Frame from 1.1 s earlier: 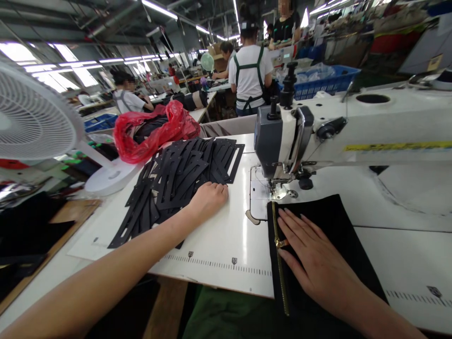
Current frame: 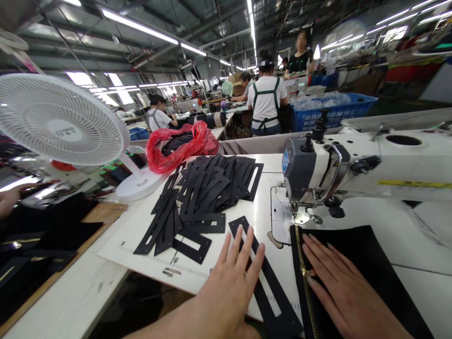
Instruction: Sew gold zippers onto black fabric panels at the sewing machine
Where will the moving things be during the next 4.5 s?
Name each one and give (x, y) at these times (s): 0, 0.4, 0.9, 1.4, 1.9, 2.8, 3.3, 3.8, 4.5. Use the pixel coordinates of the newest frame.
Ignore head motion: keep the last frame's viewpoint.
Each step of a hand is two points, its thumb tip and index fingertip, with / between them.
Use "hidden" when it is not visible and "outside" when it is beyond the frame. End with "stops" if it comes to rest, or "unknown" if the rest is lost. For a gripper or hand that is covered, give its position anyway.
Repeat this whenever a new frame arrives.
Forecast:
black fabric panel with gold zipper: (346, 281) (350, 281) (361, 296) (361, 277) (362, 282) (359, 273) (352, 247) (352, 241) (350, 245)
black slotted zipper frame piece: (265, 278) (263, 286) (331, 302) (304, 273) (297, 268) (306, 268) (308, 252) (310, 246) (309, 248)
left hand: (263, 308)/(269, 255) (249, 287)/(261, 271) (295, 260)/(302, 252) (292, 254)/(302, 246) (276, 253)/(292, 242) (298, 248)/(304, 240) (297, 229)/(304, 225) stops
right hand: (311, 280)/(302, 247) (312, 275)/(302, 241) (317, 278)/(301, 245) (313, 273)/(298, 240) (310, 273)/(297, 239) (322, 280)/(301, 242) (321, 253)/(305, 223) (325, 253)/(309, 218) (324, 255)/(307, 219)

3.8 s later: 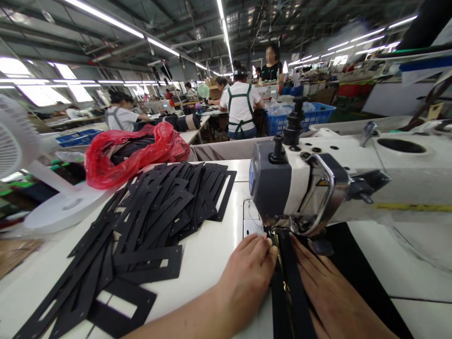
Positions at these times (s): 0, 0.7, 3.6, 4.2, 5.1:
black fabric panel with gold zipper: (339, 278) (337, 284) (336, 265) (333, 266) (330, 264)
black slotted zipper frame piece: (288, 287) (288, 291) (287, 261) stops
left hand: (276, 260)/(283, 250) (275, 259)/(281, 249) (274, 258)/(281, 250) (273, 267)/(279, 260) (272, 265)/(280, 255)

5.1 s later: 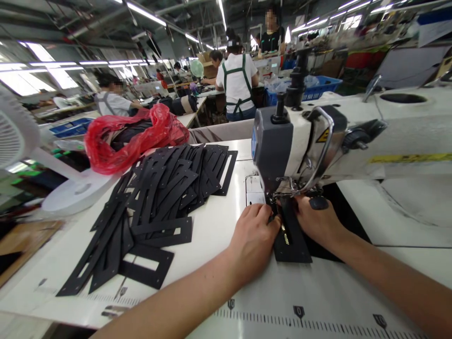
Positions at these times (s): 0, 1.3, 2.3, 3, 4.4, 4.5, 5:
black fabric panel with gold zipper: (326, 224) (331, 221) (327, 209) (330, 205) (329, 201) (330, 200) (316, 201)
black slotted zipper frame piece: (287, 226) (284, 216) (281, 206) (280, 205) (278, 205) (279, 205) (293, 203)
left hand: (274, 227)/(281, 219) (282, 235)/(285, 232) (276, 218)/(279, 218) (273, 213)/(277, 215) (268, 214)/(275, 212) (269, 213)/(275, 213) (266, 209)/(273, 210)
right hand: (290, 201)/(292, 210) (304, 256)/(285, 251) (299, 223)/(281, 226) (295, 216)/(279, 216) (295, 216)/(283, 214) (296, 216)/(282, 213) (319, 216)/(317, 202)

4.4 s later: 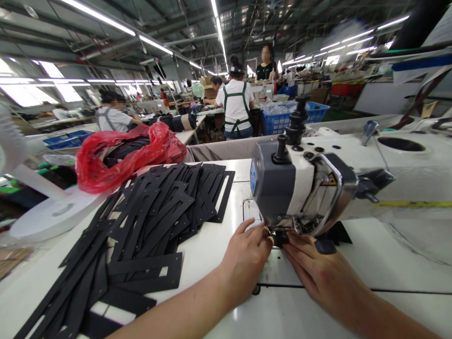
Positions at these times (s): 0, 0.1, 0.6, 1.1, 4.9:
black fabric panel with gold zipper: (332, 235) (333, 235) (318, 234) (352, 283) (361, 292)
black slotted zipper frame piece: (278, 237) (279, 237) (293, 235) (320, 233) (325, 242)
left hand: (267, 247)/(275, 245) (268, 246)/(275, 246) (265, 241)/(273, 242) (270, 263)/(279, 250) outside/(385, 310)
right hand: (297, 253)/(283, 248) (298, 253)/(283, 247) (323, 253)/(319, 234) outside/(306, 317) outside

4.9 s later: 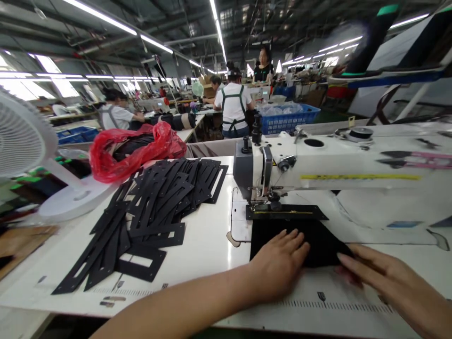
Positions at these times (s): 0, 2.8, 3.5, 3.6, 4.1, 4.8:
black fabric panel with gold zipper: (304, 240) (293, 248) (295, 248) (297, 245) (296, 243) (293, 240)
left hand: (315, 275)/(315, 248) (249, 222)/(253, 217) (249, 218)/(252, 218) (250, 222)/(254, 220) (251, 217)/(254, 218) (252, 214)/(254, 216)
right hand: (337, 262)/(342, 270) (319, 192)/(318, 194) (259, 230)/(257, 225) (260, 227)/(258, 226) (263, 222)/(256, 212) (262, 218)/(255, 210)

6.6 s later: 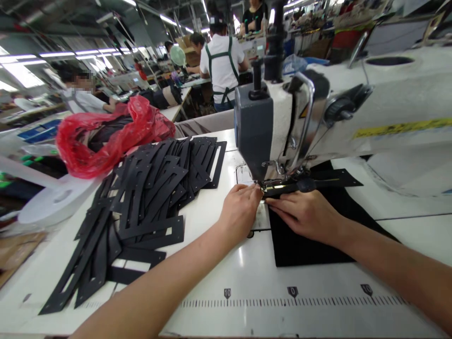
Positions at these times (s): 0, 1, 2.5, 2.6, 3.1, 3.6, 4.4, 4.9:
black fabric panel with gold zipper: (319, 224) (326, 219) (299, 238) (306, 249) (311, 247) (322, 244) (326, 243) (332, 245)
black slotted zipper frame piece: (311, 183) (315, 181) (279, 230) (283, 227) (303, 216) (275, 250) (282, 249) (287, 250)
left hand: (260, 196)/(263, 197) (263, 199)/(267, 198) (257, 223)/(263, 215) (270, 227)/(282, 220) (270, 203)/(281, 201) (261, 221)/(273, 221) (264, 214)/(265, 218) (264, 212)/(264, 215)
right hand: (275, 208)/(270, 206) (283, 196)/(270, 190) (320, 269)/(290, 243) (340, 232)/(306, 214) (341, 278)/(305, 246) (311, 192)/(307, 178) (328, 183)/(314, 176) (316, 175)/(316, 180)

